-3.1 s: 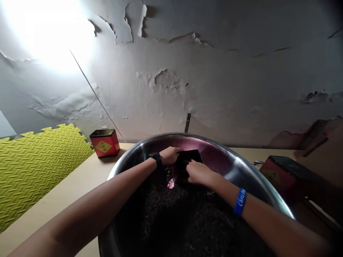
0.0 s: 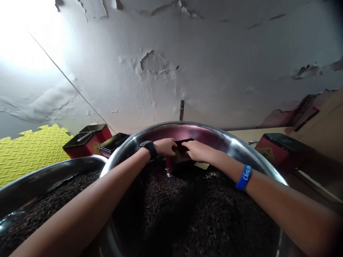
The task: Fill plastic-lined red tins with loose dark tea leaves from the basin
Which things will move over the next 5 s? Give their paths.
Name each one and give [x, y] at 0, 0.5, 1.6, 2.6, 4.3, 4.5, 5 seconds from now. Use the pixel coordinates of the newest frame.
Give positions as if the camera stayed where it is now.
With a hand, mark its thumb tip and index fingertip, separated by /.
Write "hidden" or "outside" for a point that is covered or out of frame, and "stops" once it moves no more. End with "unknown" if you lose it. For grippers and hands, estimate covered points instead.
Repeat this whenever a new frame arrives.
clear plastic liner bag: [184, 150] [185, 150] [182, 144] [177, 141] [179, 145] [177, 143] [176, 139]
left hand: [177, 156]/[179, 153] [180, 148]/[173, 153] [177, 142]/[178, 142] [173, 124]/[172, 123] [165, 142]/[165, 140] [164, 142]/[164, 140] [162, 141]/[166, 137]
right hand: [185, 152]/[183, 153] [190, 135]/[189, 137] [191, 135]/[189, 136] [184, 137]/[184, 141] [188, 144]/[186, 144] [191, 142]/[186, 137] [189, 148]/[189, 143]

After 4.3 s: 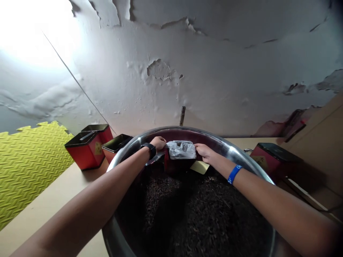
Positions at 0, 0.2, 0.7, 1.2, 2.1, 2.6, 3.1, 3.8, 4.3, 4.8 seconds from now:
red square tea tin: [179, 163] [179, 163] [178, 159] stops
clear plastic liner bag: [181, 149] [179, 147] [179, 143] [178, 141] [178, 142] [178, 143] [178, 144] [181, 144] stops
right hand: [190, 149]/[188, 149] [193, 147]/[188, 142] [190, 152]/[191, 148] [190, 148]/[190, 147] [191, 153]/[190, 155] [191, 156]/[191, 156] [169, 188]/[169, 185] [161, 182]/[156, 192] unknown

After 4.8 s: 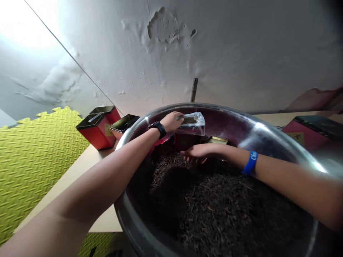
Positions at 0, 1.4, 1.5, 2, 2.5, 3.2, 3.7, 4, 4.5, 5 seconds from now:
red square tea tin: [190, 136] [190, 136] [190, 136] [188, 142] [189, 144] [191, 140] [191, 141] [191, 139] [189, 144] [192, 139]
clear plastic liner bag: [192, 121] [190, 123] [190, 123] [188, 132] [192, 136] [194, 127] [193, 131] [193, 131] [189, 134] [194, 131]
left hand: [184, 119]/[185, 116] [181, 119]/[184, 118] [181, 119]/[183, 117] [182, 118]/[185, 120] [187, 123]/[191, 123] stops
right hand: [179, 159]/[187, 167] [188, 195]/[186, 198] [185, 188]/[183, 191] [190, 128]/[188, 128] [194, 121]/[193, 121] [186, 153]/[181, 152] [186, 173]/[180, 175] [183, 162]/[179, 165] [190, 135]/[189, 136] [186, 164]/[182, 166]

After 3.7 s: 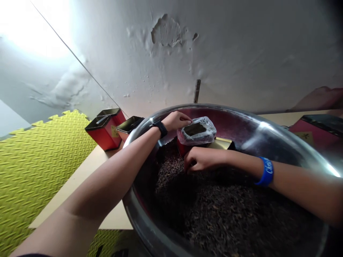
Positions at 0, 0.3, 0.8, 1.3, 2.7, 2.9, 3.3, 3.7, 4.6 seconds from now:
clear plastic liner bag: [197, 131] [197, 131] [192, 134] [198, 131] [200, 130] [198, 131] [196, 142] [210, 128] [196, 139]
left hand: [190, 123]/[192, 123] [190, 122]/[192, 123] [190, 123]/[192, 122] [190, 123]/[192, 123] [191, 124]/[194, 123] [191, 123]/[194, 123] [196, 126]/[200, 125] [195, 126]/[199, 124] [194, 125]/[198, 124]
right hand: [190, 172]/[184, 174] [187, 161]/[183, 164] [193, 134]/[192, 136] [190, 163]/[187, 165] [187, 164]/[181, 163] unknown

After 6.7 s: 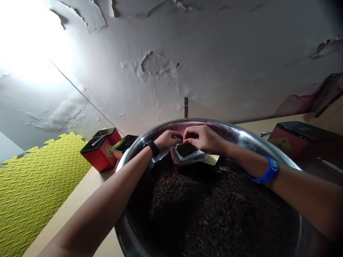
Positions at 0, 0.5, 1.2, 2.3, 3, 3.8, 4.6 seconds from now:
clear plastic liner bag: [189, 151] [190, 149] [186, 151] [189, 153] [187, 152] [184, 146] [187, 148]
right hand: [187, 140]/[186, 141] [183, 229]/[180, 230] [191, 153]/[184, 150] [193, 152]/[189, 154] [176, 161]/[177, 163] [174, 155]/[176, 159] unknown

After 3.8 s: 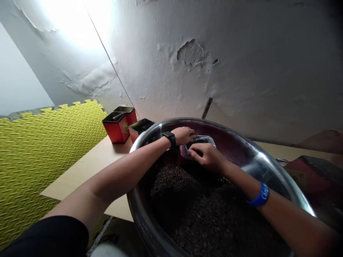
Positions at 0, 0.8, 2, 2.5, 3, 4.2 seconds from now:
left hand: [197, 137]/[194, 137] [196, 136]/[194, 138] [198, 142]/[194, 143] [198, 143]/[193, 144] [191, 138]/[189, 139] [191, 139]/[191, 140]

